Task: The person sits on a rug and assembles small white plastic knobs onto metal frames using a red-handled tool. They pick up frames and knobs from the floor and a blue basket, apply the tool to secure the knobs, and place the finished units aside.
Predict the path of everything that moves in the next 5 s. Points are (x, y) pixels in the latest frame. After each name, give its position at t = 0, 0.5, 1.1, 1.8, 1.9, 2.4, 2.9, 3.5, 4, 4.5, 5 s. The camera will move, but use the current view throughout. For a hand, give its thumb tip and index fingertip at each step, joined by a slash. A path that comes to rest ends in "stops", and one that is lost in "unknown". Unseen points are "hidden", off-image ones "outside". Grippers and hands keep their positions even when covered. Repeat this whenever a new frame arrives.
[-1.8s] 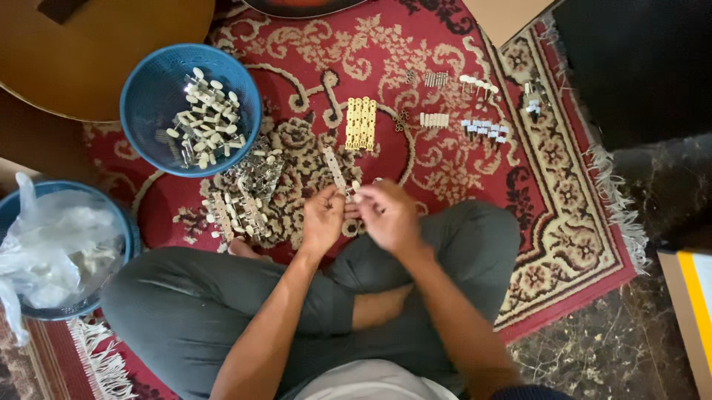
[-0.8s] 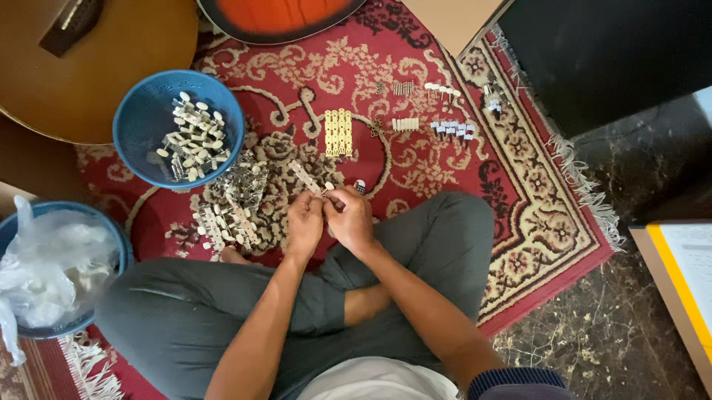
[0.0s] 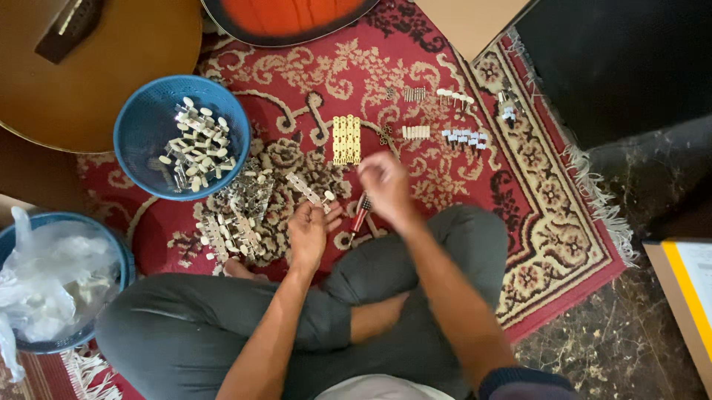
bare silver tuner plate: (305, 189) (316, 187) (316, 184) (334, 185) (336, 189) (344, 191) (334, 187) (338, 183) (344, 184) stops
white tuning knob with metal shaft: (329, 196) (338, 195) (338, 192) (359, 193) (363, 193) (378, 194) (434, 151) (484, 112) (480, 105) stops
left hand: (321, 208)/(330, 210) (325, 202)/(337, 203) (328, 199)/(331, 211) (339, 210)/(347, 204) (344, 214)/(350, 207) (351, 221)/(355, 210) (343, 212)/(344, 201) (343, 207)/(347, 204) (344, 208)/(351, 208) (337, 215)/(337, 204) (322, 204)/(327, 201)
right hand: (364, 170)/(359, 166) (388, 98)/(388, 96) (381, 96)/(380, 94) (357, 208)/(345, 200) (356, 211)/(345, 201) (362, 205)/(360, 210) (389, 186)/(382, 181) (496, 115)/(489, 107) (485, 106)/(478, 96) (437, 118)/(421, 104) (359, 194)/(349, 173)

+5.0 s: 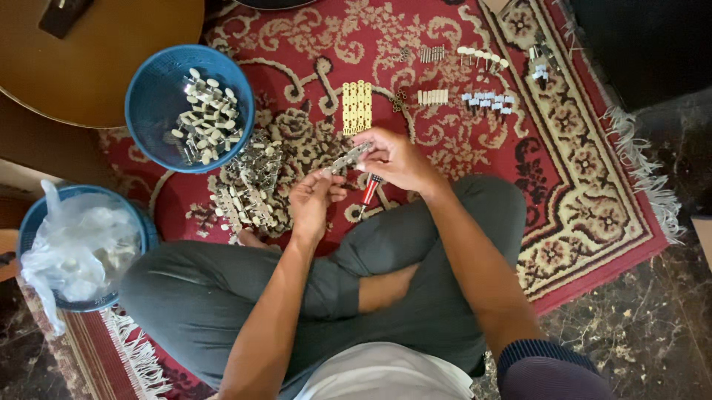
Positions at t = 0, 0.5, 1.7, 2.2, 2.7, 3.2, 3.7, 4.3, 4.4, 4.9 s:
bare silver tuner plate: (349, 157) (347, 158) (370, 48) stops
metal tuner frame with three white knobs: hidden hidden hidden hidden hidden hidden hidden (280, 196) (282, 195) (296, 162)
left hand: (329, 176)/(334, 172) (319, 170)/(330, 175) (323, 162)/(338, 164) (316, 168)/(326, 182) (267, 178)/(274, 185) (221, 171)/(250, 170) (219, 176)/(240, 173) (167, 180)/(189, 174) (204, 174)/(211, 166) (288, 173)/(292, 160)
right hand: (364, 165)/(353, 142) (360, 161)/(350, 136) (378, 56)/(378, 46) (325, 184)/(322, 184) (281, 183)/(290, 192) (278, 177)/(286, 188) (291, 175)/(296, 179) (286, 171)/(296, 191) (290, 170)/(301, 192) (323, 158)/(321, 181)

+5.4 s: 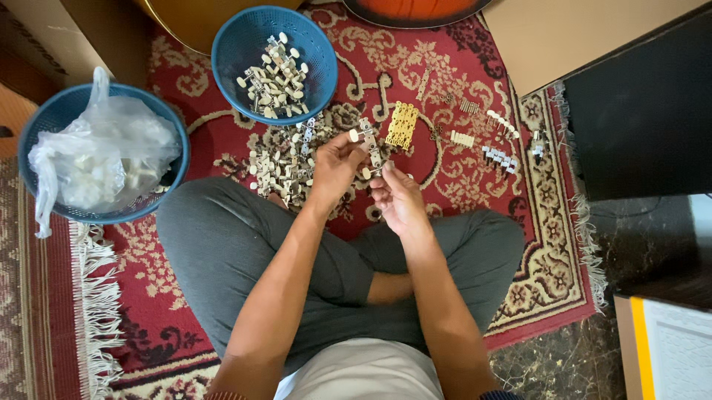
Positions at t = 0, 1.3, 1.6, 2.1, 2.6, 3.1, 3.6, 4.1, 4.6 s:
metal tuner frame with three white knobs: (370, 146) (397, 149) (395, 159) (395, 185) (398, 182) (398, 165) (397, 159) (385, 162) (378, 156)
left hand: (364, 146)/(366, 137) (349, 136)/(381, 161) (347, 140)/(370, 164) (394, 189)/(389, 179) (404, 188)/(406, 178) (404, 168)/(405, 159) (400, 162)/(395, 141) (394, 162)/(394, 146) (378, 153)/(386, 132)
right hand: (383, 164)/(381, 175) (427, 149)/(422, 137) (424, 148)/(419, 138) (409, 163)/(404, 160) (412, 157)/(406, 158) (413, 157)/(406, 152) (412, 149)/(407, 143) (424, 151)/(416, 144) (409, 195)/(398, 185)

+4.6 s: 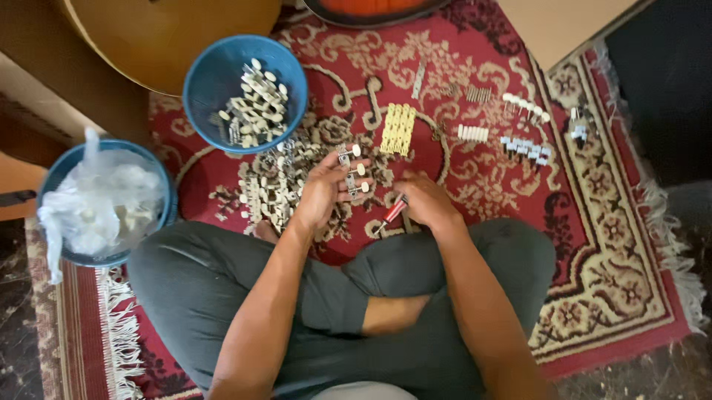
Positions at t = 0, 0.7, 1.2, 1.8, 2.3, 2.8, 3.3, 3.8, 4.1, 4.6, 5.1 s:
metal tuner frame with three white knobs: (349, 172) (325, 160) (333, 166) (333, 167) (331, 167) (336, 174) (338, 176) (338, 174) (343, 178) stops
red flag-patterned screwdriver: (394, 211) (360, 175) (357, 185) (356, 185) (351, 190) (355, 190) (354, 191) (356, 186) (362, 186) (364, 185) (366, 179)
left hand: (346, 169)/(355, 145) (322, 163)/(325, 146) (338, 164)/(341, 143) (338, 171)/(341, 144) (331, 166)/(337, 143) (339, 171)/(341, 152) (338, 174)/(344, 152) (336, 176)/(345, 153) (342, 178)/(349, 157) (350, 180)/(357, 166) (347, 183)/(355, 175)
right hand: (410, 205)/(396, 196) (352, 193)/(360, 171) (353, 192)/(362, 185) (351, 191)/(360, 185) (360, 184)/(352, 188) (360, 186)/(355, 187) (354, 196)/(354, 181) (353, 187)/(360, 179) (359, 186)/(353, 178) (351, 193)/(364, 172) (368, 173)/(381, 165)

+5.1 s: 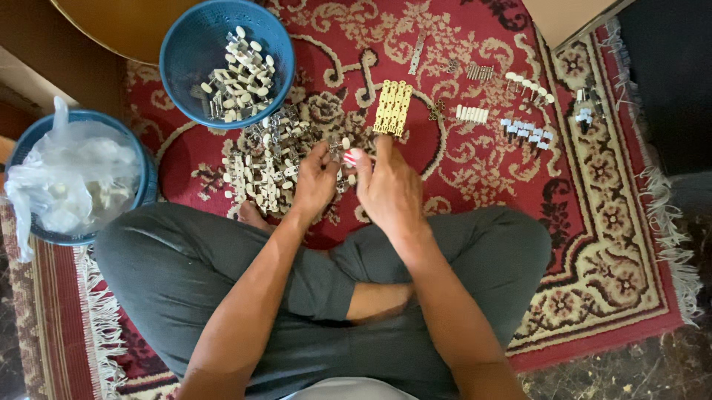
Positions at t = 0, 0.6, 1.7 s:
right hand: (354, 152)/(370, 145) (366, 164)/(362, 148) (361, 168)/(363, 148)

